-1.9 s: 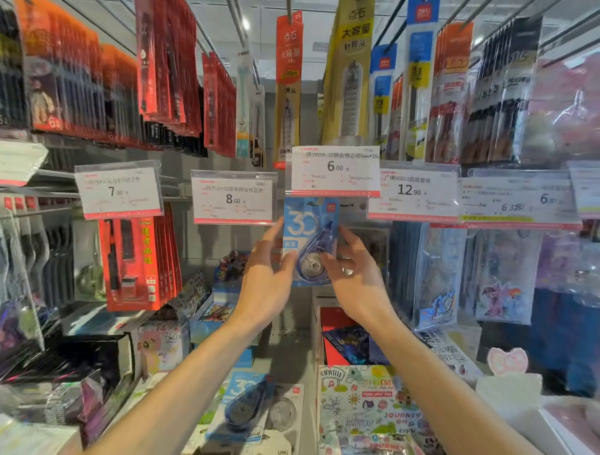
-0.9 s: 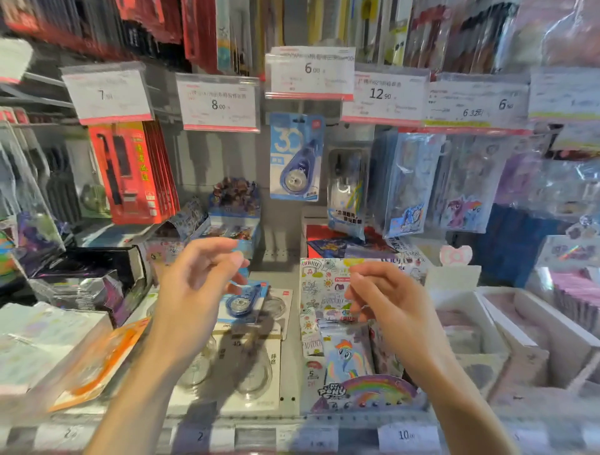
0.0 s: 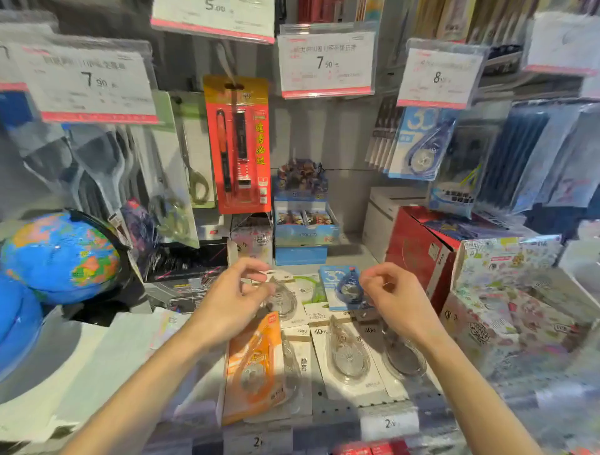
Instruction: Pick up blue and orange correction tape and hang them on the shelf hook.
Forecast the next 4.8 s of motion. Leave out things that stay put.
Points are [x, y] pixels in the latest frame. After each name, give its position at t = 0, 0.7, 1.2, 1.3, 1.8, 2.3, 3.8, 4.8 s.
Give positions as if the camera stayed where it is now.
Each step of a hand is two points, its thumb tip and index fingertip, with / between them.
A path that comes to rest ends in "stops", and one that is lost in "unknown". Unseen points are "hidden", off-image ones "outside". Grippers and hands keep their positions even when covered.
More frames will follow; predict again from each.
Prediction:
blue correction tape pack: [343, 287] [334, 282] [316, 258] [306, 259] [244, 287] [217, 305] [513, 180] [562, 132]
orange correction tape pack: [255, 366] [255, 366] [255, 366] [255, 366] [255, 366] [258, 365] [596, 186] outside
left hand: [273, 284]/[271, 269] [283, 299]/[282, 279] [300, 260]/[296, 254] [296, 264]/[284, 253] [236, 300]/[228, 267] [207, 318]/[204, 282] [483, 200]/[477, 150] [515, 152]/[528, 97]
right hand: [368, 279]/[362, 282] [331, 294]/[348, 275] [333, 263]/[332, 245] [322, 264]/[321, 246] [296, 314]/[295, 309] [255, 361]/[278, 334] [594, 204]/outside outside

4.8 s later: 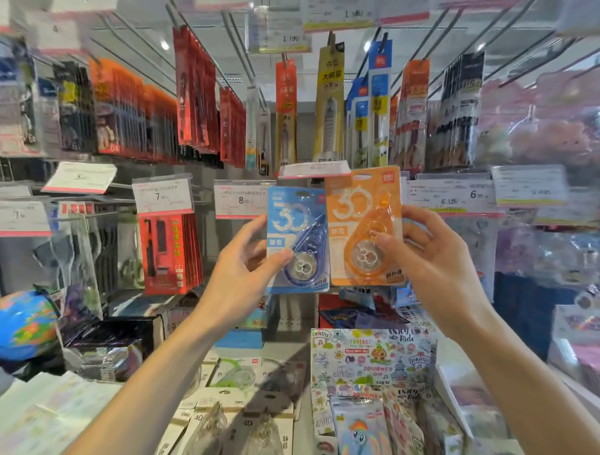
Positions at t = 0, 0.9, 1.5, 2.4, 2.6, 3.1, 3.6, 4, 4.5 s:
orange correction tape pack: [366, 226] [355, 254] [347, 280] [316, 243] [311, 243] [308, 244] [307, 237] stops
left hand: [290, 253]/[280, 215] [300, 252]/[287, 234] [266, 255]/[262, 240] [276, 179]/[280, 173] [276, 180]/[278, 173] [287, 253]/[278, 231] [289, 245]/[281, 216] [275, 256]/[272, 239] [253, 352]/[255, 344]
right hand: [382, 233]/[391, 207] [372, 264]/[378, 238] [364, 289]/[367, 263] [331, 254]/[338, 229] [325, 248]/[334, 224] [322, 249]/[330, 219] [320, 255]/[328, 221] [341, 258]/[345, 249] [370, 358]/[365, 359]

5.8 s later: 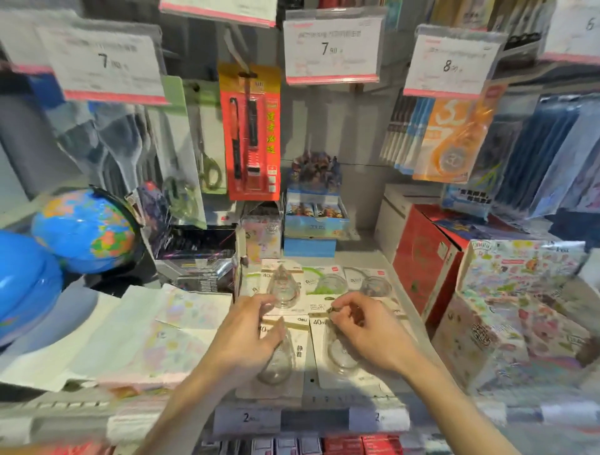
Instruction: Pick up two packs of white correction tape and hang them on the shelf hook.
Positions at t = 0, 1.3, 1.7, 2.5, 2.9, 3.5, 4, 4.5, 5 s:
white 40m correction tape pack: [278, 356] [266, 274] [226, 283] [217, 279] [217, 282] [221, 283] [303, 226] [410, 182] [480, 149]
white 40m correction tape pack: hidden [279, 353] [274, 351] [269, 339] [268, 344] [283, 309] [392, 247] [588, 171] outside
left hand: [283, 322]/[276, 294] [265, 297]/[246, 262] [225, 306]/[207, 271] [216, 303]/[199, 269] [216, 306]/[198, 273] [224, 309]/[207, 274] [303, 260]/[284, 217] [378, 215]/[359, 171] [425, 199]/[398, 142]
right hand: [335, 311]/[332, 308] [316, 307]/[319, 297] [270, 348]/[281, 296] [266, 341]/[270, 271] [280, 343]/[285, 296] [287, 330]/[305, 284] [385, 272]/[397, 238] [487, 191]/[497, 161] [525, 168]/[524, 129]

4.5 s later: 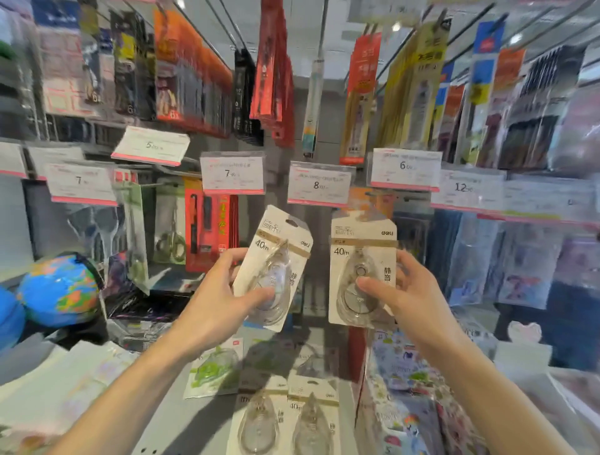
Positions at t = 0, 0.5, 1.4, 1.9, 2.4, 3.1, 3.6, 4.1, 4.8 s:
white 40m correction tape pack: [273, 268] [275, 252] [262, 217] [261, 224] [270, 246] [334, 269] [353, 270] [326, 241] [317, 237]
white 40m correction tape pack: [363, 270] [383, 250] [329, 230] [315, 240] [314, 230] [314, 230] [314, 230] hidden hidden
8.00 price tag: [320, 185] [320, 185] [326, 164] [320, 185] [320, 185] [320, 185] [321, 184] [325, 170] [324, 183]
left hand: [272, 293]/[258, 256] [274, 283]/[259, 239] [259, 247]/[246, 201] [263, 249]/[247, 208] [265, 264]/[252, 233] [290, 248]/[289, 228] [289, 193]/[295, 175] [287, 169]/[295, 153] [286, 212]/[290, 195]
right hand: [361, 278]/[370, 254] [370, 262]/[377, 232] [322, 233]/[337, 218] [316, 234]/[338, 207] [329, 243]/[329, 239] [345, 273]/[345, 254] [360, 273]/[362, 254] [335, 243]/[345, 227] [323, 239]/[338, 219]

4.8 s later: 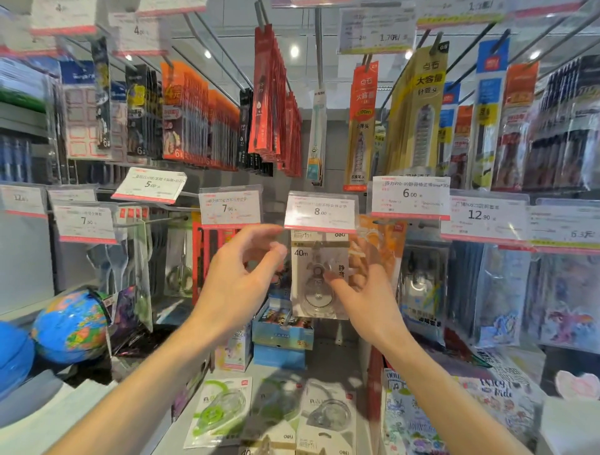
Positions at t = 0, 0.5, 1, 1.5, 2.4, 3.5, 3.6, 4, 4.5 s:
white 40m correction tape pack: [321, 270] [315, 269] [323, 263] [322, 260] [330, 247] stops
white 40m correction tape pack: hidden hidden hidden hidden outside outside outside [248, 435] [240, 416]
white 40m correction tape pack: outside outside outside outside outside outside outside outside [290, 428]
left hand: [282, 246]/[286, 229] [311, 260]/[291, 221] [307, 256]/[293, 226] [293, 267]/[290, 248] outside/[262, 432] outside/[237, 398] outside/[236, 406] [236, 439]/[237, 400] [226, 427]/[227, 397]

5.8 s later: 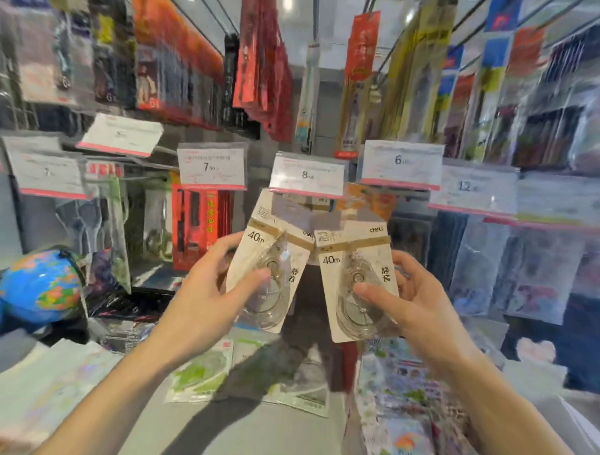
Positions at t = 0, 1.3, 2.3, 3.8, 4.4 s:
white 40m correction tape pack: [270, 262] [246, 213] [262, 250] [315, 244] [305, 237]
white 40m correction tape pack: [357, 276] [315, 238] [313, 235] hidden hidden
8.00 price tag: [308, 175] [315, 153] [311, 176] [315, 162] [311, 165]
left hand: [265, 272]/[261, 239] [240, 226]/[234, 190] [252, 262]/[250, 230] [280, 154]/[284, 154] [278, 159]/[284, 158]
right hand: [360, 285]/[369, 260] [311, 234]/[342, 198] [323, 249]/[326, 240] [329, 256]/[334, 233] [312, 245]/[323, 220]

